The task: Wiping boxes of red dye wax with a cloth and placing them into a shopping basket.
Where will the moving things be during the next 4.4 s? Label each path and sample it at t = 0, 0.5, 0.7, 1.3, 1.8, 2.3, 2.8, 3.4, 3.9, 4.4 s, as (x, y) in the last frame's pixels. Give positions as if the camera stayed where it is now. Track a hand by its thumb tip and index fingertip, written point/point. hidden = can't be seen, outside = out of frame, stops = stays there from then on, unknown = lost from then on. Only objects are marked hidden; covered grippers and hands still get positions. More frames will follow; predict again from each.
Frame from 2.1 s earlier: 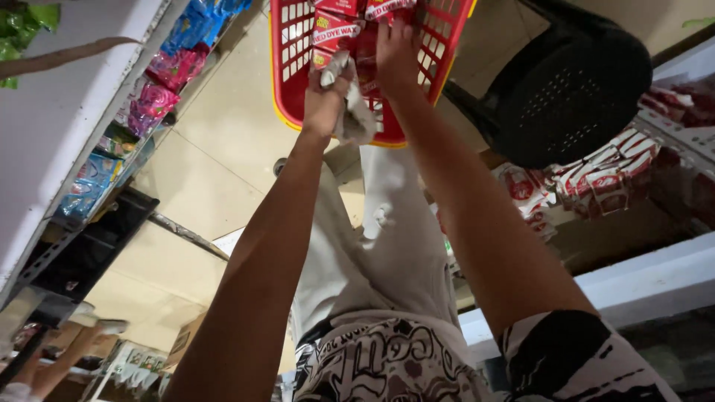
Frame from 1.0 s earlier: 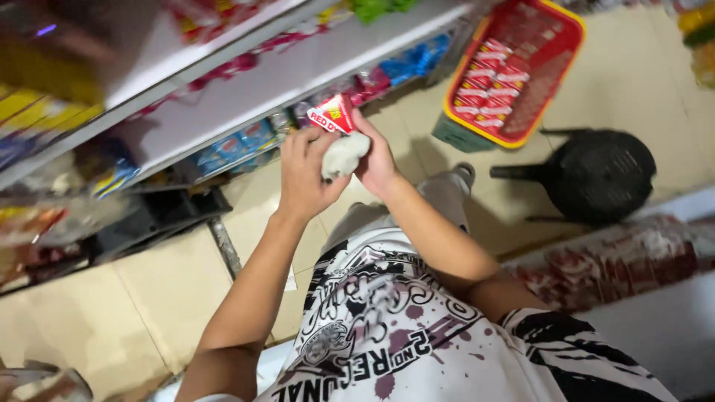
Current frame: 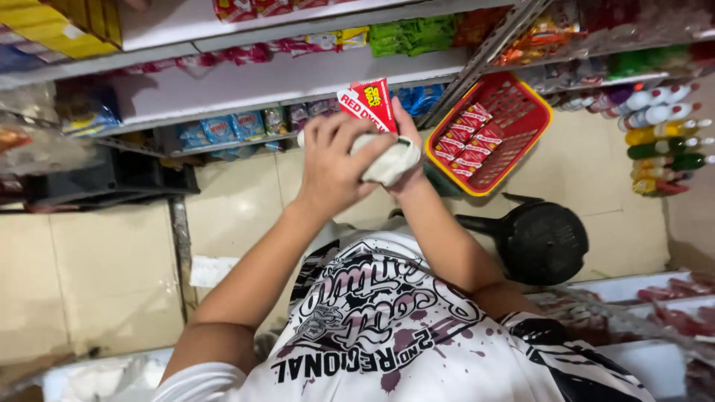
white cloth: (387, 160) (374, 157) (341, 129) (372, 116) (367, 119) (383, 123) (418, 117) (426, 109) (420, 103) (406, 112)
red dye wax box: (369, 108) (348, 109) (352, 124) (376, 117) (374, 138) (385, 148) (409, 137) (407, 80) (405, 76) (392, 81)
left hand: (397, 173)/(395, 136) (380, 156)/(381, 132) (349, 129)/(341, 103) (371, 122)/(375, 90) (367, 124)/(363, 90) (384, 132)/(383, 98) (416, 125)/(424, 90) (419, 126)/(431, 81) (415, 112)/(422, 77) (404, 126)/(406, 89)
right hand: (397, 91)/(355, 100) (372, 89)/(330, 102) (377, 108)/(347, 113) (398, 106)/(369, 103) (392, 110)/(363, 104) (406, 124)/(377, 115) (433, 113)/(407, 99) (434, 81)/(403, 82) (435, 95)/(410, 90) (445, 85)/(388, 68)

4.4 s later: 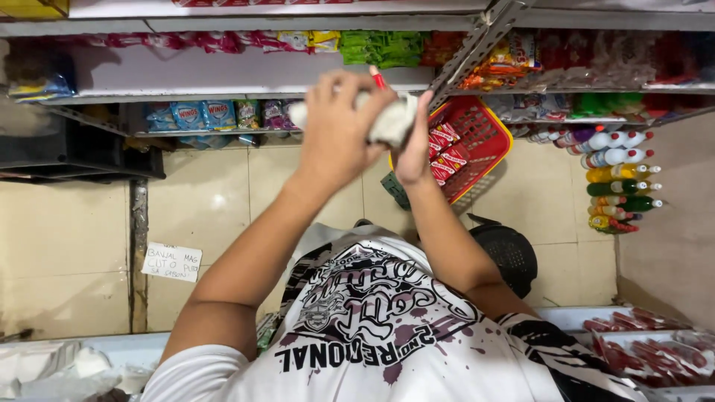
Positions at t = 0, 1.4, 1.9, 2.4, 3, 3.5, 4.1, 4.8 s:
white cloth: (389, 118) (394, 112) (430, 158) (452, 151) (419, 171) (441, 132) (432, 96) (447, 135)
red dye wax box: (379, 87) (387, 144) (433, 93) (457, 85) (427, 101) (434, 91) (422, 133) (434, 84)
left hand: (386, 132)/(391, 95) (394, 127)/(399, 86) (430, 154)/(436, 139) (455, 145)/(463, 128) (423, 164)/(423, 152) (435, 138)/(447, 102) (430, 110)/(424, 65) (455, 142)/(445, 105)
right hand: (429, 97)/(376, 74) (442, 136)/(395, 95) (459, 96)/(423, 80) (487, 86)/(438, 87) (434, 106)/(425, 89) (461, 106)/(451, 74) (448, 111)/(439, 88) (477, 86)/(445, 64)

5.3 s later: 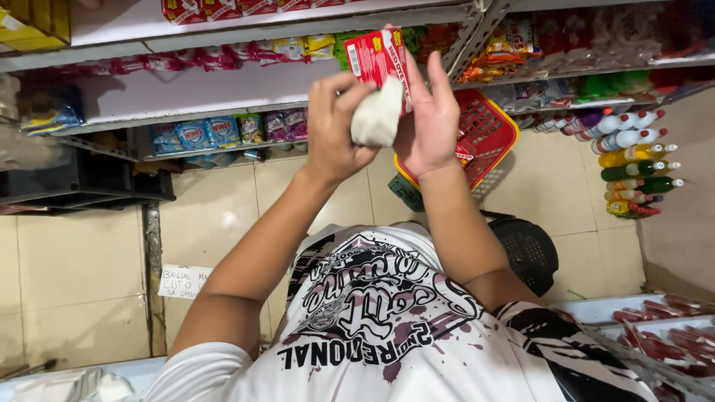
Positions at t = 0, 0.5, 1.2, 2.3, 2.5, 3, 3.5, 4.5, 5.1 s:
white cloth: (378, 114) (398, 131) (376, 156) (435, 97) (436, 97) (463, 58) (456, 60) (442, 96) (416, 177)
red dye wax box: (378, 65) (379, 69) (371, 85) outside outside outside outside outside outside
left hand: (392, 124)/(373, 83) (404, 136)/(405, 101) (381, 126)/(353, 61) (449, 66)/(441, 28) (449, 69)/(443, 35) (482, 15)/outside (461, 27)/outside (451, 67)/(454, 61) (426, 157)/(423, 159)
right hand: (439, 58)/(381, 40) (455, 72)/(388, 32) (380, 123)/(374, 80) outside outside outside outside (473, 45)/(479, 19) (448, 182)/(447, 177)

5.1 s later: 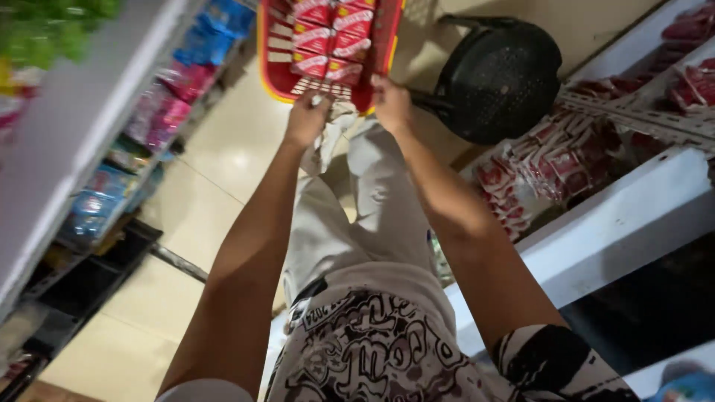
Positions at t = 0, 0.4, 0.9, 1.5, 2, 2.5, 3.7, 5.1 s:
white cloth: (332, 128) (342, 125) (332, 140) (217, 268) outside outside outside outside
red dye wax box: (344, 71) (341, 52) (328, 69) (167, 241) outside outside outside outside
left hand: (326, 98)/(326, 97) (338, 105)/(337, 107) (332, 108)/(326, 112) (244, 269)/(194, 256) outside outside outside outside
right hand: (376, 90)/(372, 81) (348, 68)/(344, 48) (336, 92)/(343, 68) (204, 189)/(188, 200) (52, 354)/(16, 351) (77, 380)/(5, 388) (63, 378)/outside outside

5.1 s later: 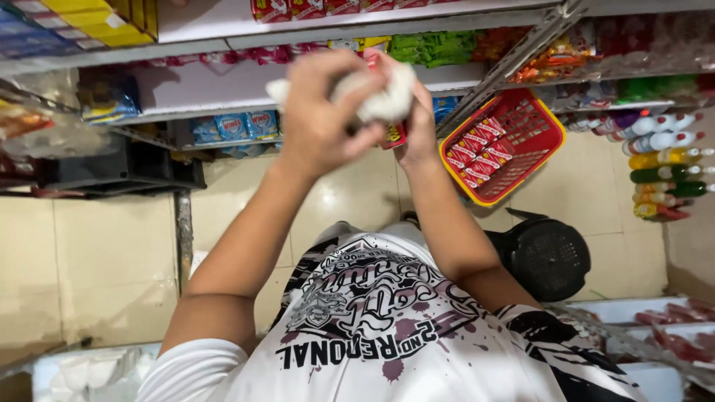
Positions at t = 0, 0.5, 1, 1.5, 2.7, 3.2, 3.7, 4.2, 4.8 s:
white cloth: (378, 94) (351, 69) (316, 72) (304, 74) (365, 100) (365, 92) (385, 64) (378, 92) (364, 110)
red dye wax box: (388, 121) (373, 114) (360, 86) (336, 114) (365, 90) (370, 103) (393, 101) (346, 57) (335, 68)
left hand: (386, 119)/(384, 76) (356, 91)/(344, 53) (325, 96)/(305, 55) (312, 93)/(299, 56) (364, 119)/(361, 84) (363, 107)/(357, 75) (385, 87)/(380, 42) (384, 109)/(372, 70) (368, 125)/(360, 89)
right hand: (398, 87)/(376, 55) (380, 72)/(361, 46) (375, 73)/(361, 22) (358, 85)/(329, 76) (400, 98)/(375, 82) (399, 84)/(366, 74) (424, 64)/(385, 57) (404, 56)/(362, 44) (369, 85)/(345, 40)

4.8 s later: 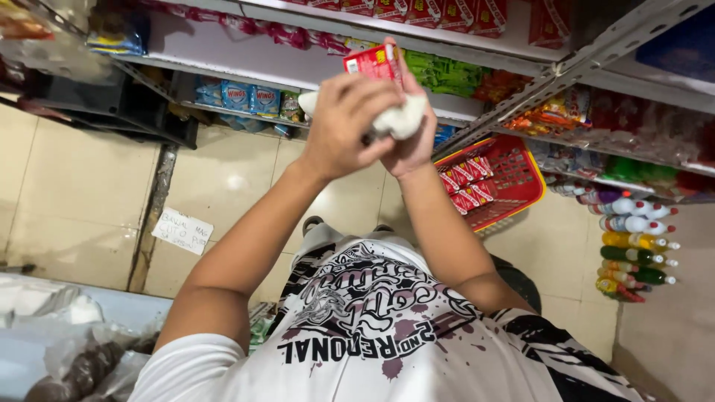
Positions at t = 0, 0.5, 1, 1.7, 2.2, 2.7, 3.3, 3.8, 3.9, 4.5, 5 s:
white cloth: (397, 117) (401, 139) (409, 130) (415, 76) (434, 124) (436, 107) (426, 83) (419, 88) (415, 76) (412, 85) (427, 71)
red dye wax box: (375, 69) (393, 80) (393, 83) (408, 118) (424, 77) (414, 67) (415, 105) (414, 121) (410, 120) (409, 121) (416, 125)
left hand: (396, 133)/(399, 96) (396, 150)/(404, 117) (399, 140)/(415, 112) (407, 93)/(425, 55) (430, 142)/(446, 109) (435, 122)/(448, 90) (419, 106)/(430, 65) (415, 107)/(424, 66) (412, 94)/(419, 57) (415, 100)/(416, 62) (428, 89)/(434, 49)
right hand: (404, 94)/(392, 45) (424, 83)/(414, 51) (406, 110)/(410, 66) (428, 96)/(428, 72) (467, 77)/(426, 51) (460, 72)/(425, 62) (459, 74)/(426, 71) (467, 99)/(413, 74) (463, 100)/(403, 69) (458, 96)/(387, 92) (454, 102)/(419, 82)

